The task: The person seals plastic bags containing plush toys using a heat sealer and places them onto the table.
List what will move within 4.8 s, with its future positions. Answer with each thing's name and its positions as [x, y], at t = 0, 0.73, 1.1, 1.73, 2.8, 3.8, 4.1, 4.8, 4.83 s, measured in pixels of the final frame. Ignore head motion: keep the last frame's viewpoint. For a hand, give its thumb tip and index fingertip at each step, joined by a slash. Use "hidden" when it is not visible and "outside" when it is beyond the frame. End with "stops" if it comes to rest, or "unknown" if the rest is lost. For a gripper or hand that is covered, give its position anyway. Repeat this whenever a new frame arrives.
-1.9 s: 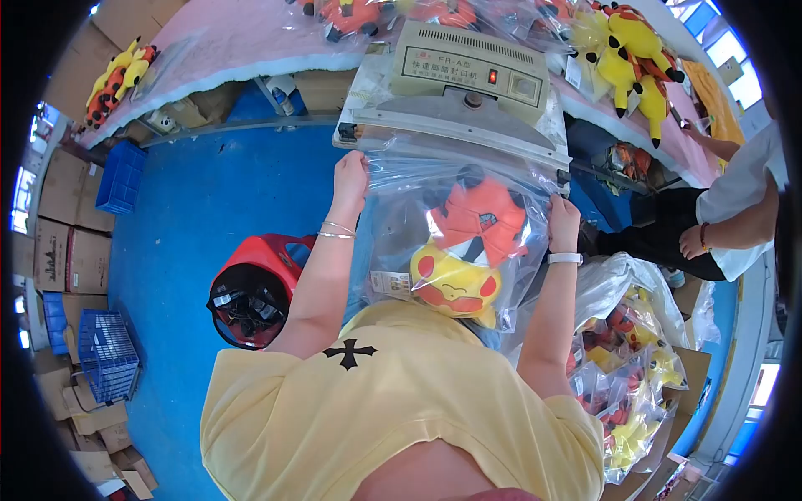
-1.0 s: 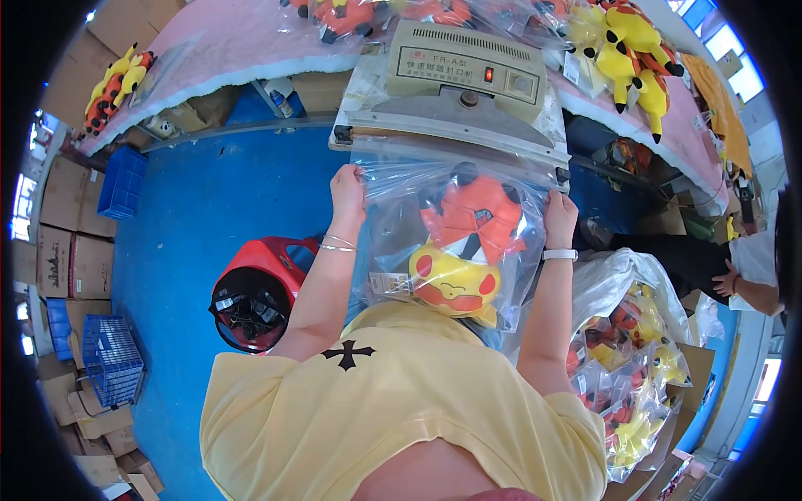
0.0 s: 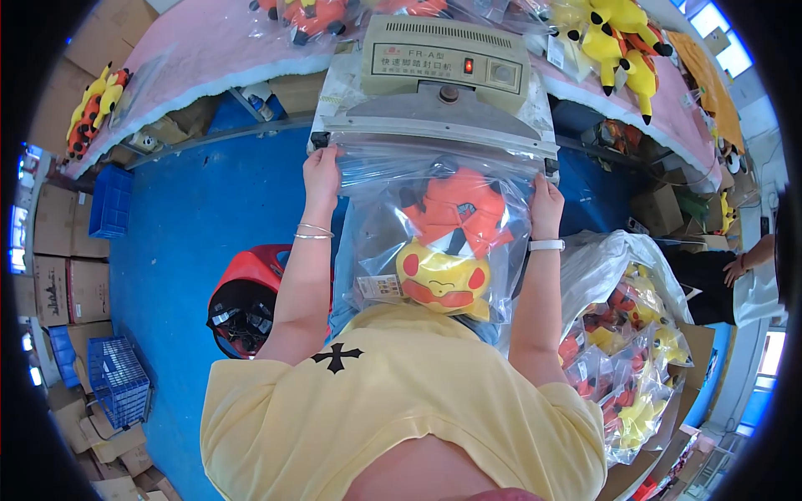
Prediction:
bagged yellow and orange plush toy: [451, 238] [449, 234] [448, 232] [448, 232] [447, 232] [522, 241] [686, 345] hidden hidden
left hand: [330, 146]/[341, 154] [333, 145]/[343, 153] [333, 144]/[343, 153] [332, 145]/[342, 153] [332, 143]/[341, 151] [358, 155]/[370, 155] [342, 152]/[355, 152] [310, 172]/[320, 169] [305, 176]/[315, 172]
right hand: [542, 175]/[530, 187] [541, 172]/[531, 185] [540, 172]/[530, 184] [540, 172]/[529, 184] [540, 171]/[529, 182] [675, 268]/[666, 263] [691, 436]/[691, 438] [536, 40]/[546, 34] [529, 28]/[539, 23]

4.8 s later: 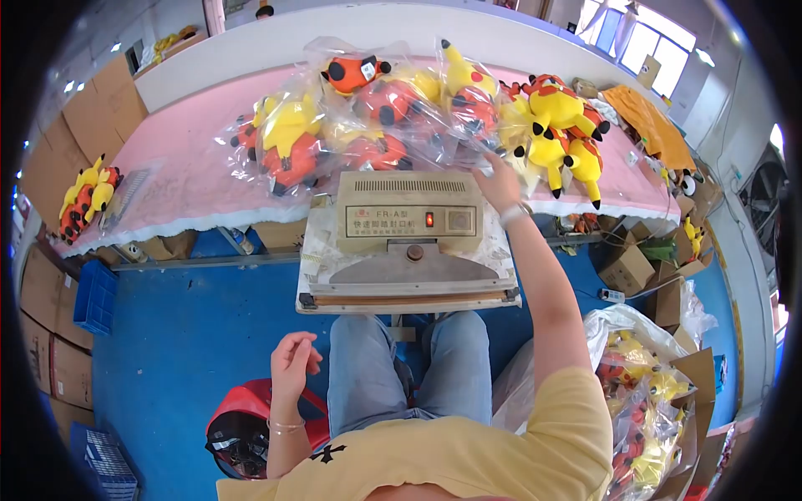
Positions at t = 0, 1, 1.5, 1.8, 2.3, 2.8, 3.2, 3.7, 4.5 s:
bagged yellow and orange plush toy: [469, 95] [646, 362] [547, 388] [490, 387] [426, 377] [425, 385] [404, 386] [404, 399] [411, 410]
left hand: [305, 342]/[313, 338] [320, 350]/[328, 344] [510, 464]/[531, 436] [431, 469]/[441, 465] [247, 397]/[261, 383] [191, 367]/[198, 355] [165, 388]/[161, 373] [177, 393]/[177, 369] [196, 406]/[202, 410]

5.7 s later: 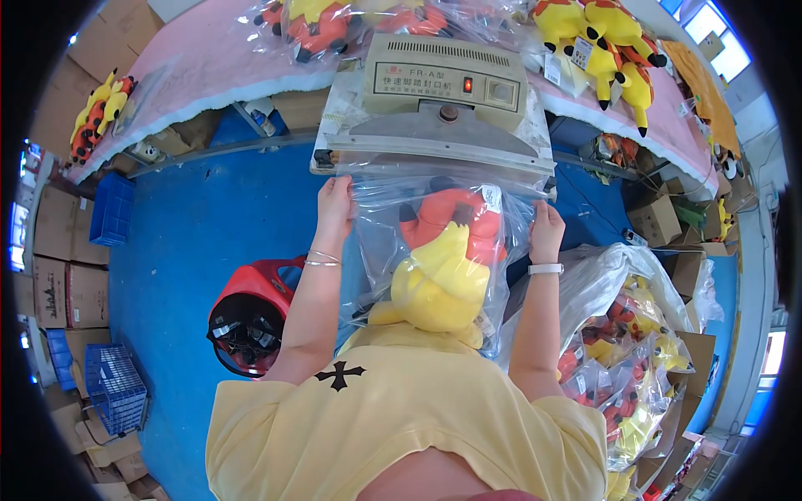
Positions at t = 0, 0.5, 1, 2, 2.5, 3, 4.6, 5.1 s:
bagged yellow and orange plush toy: [444, 261] [443, 257] [441, 257] [443, 248] [443, 245] [443, 246] [487, 259] hidden
left hand: [346, 177]/[349, 180] [341, 180]/[346, 182] [341, 166]/[344, 173] [334, 172]/[325, 169] [333, 169]/[324, 167] [333, 169]/[325, 166] [340, 172]/[333, 172] [308, 162]/[303, 157]
right hand: [545, 203]/[533, 205] [540, 203]/[530, 209] [542, 192]/[531, 199] [544, 187]/[535, 193] [543, 187]/[534, 194] [543, 187]/[534, 194] [654, 250]/[651, 239] [658, 422]/[664, 426]

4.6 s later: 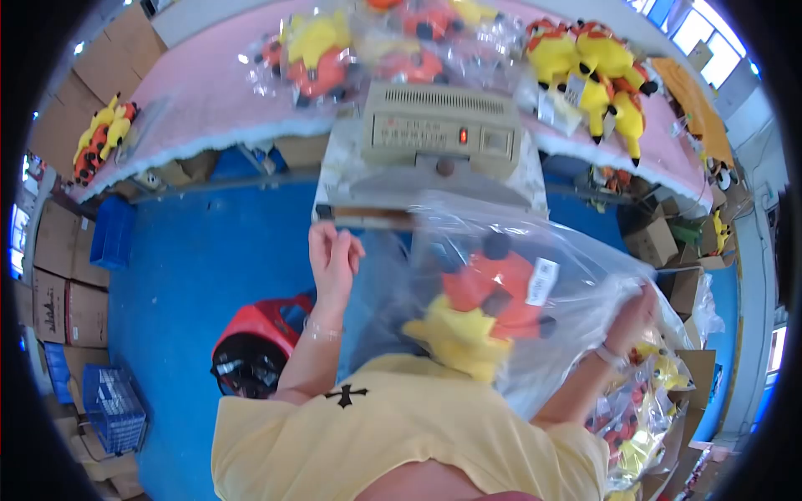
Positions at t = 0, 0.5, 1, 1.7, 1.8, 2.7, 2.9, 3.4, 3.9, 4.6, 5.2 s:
bagged yellow and orange plush toy: [383, 4] [383, 4] [383, 4] outside outside [370, 346] [354, 322] [337, 343] [336, 331] [325, 356] [326, 351]
left hand: [341, 234]/[335, 235] [310, 223]/[306, 219] [352, 2]/[342, 2] unknown
right hand: [644, 290]/[641, 279] [656, 443]/[662, 446] [624, 336]/[626, 328] [594, 308]/[597, 302] [597, 288]/[600, 280] [401, 402]/[416, 330] [427, 344]/[430, 320] [506, 279]/[495, 276] [505, 265]/[498, 267] [546, 308]/[543, 307] [576, 327]/[551, 312]

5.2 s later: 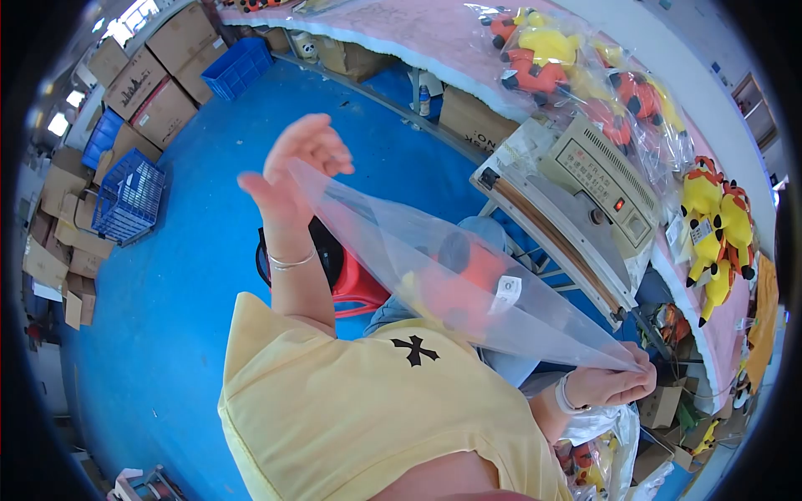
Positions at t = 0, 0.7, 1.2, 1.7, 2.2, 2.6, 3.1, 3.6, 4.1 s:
bagged yellow and orange plush toy: [457, 283] [480, 286] [478, 284] [569, 345] [505, 319] [508, 312] [512, 313] [514, 311] [518, 305]
left hand: [294, 167]/[316, 145] [356, 159]/[359, 157] [327, 153]/[339, 149] [408, 31]/[423, 18] [489, 184]/[483, 183] [492, 180]/[489, 184] [497, 180]/[492, 176] [501, 174]/[495, 170] [495, 175]/[492, 168]
right hand: [646, 380]/[636, 361] [656, 368]/[652, 353] [611, 351]/[606, 340] [703, 401]/[695, 392] [608, 317]/[599, 319] [608, 307]/[597, 309] [610, 308]/[600, 311] [617, 303]/[607, 305] [617, 299]/[609, 300]

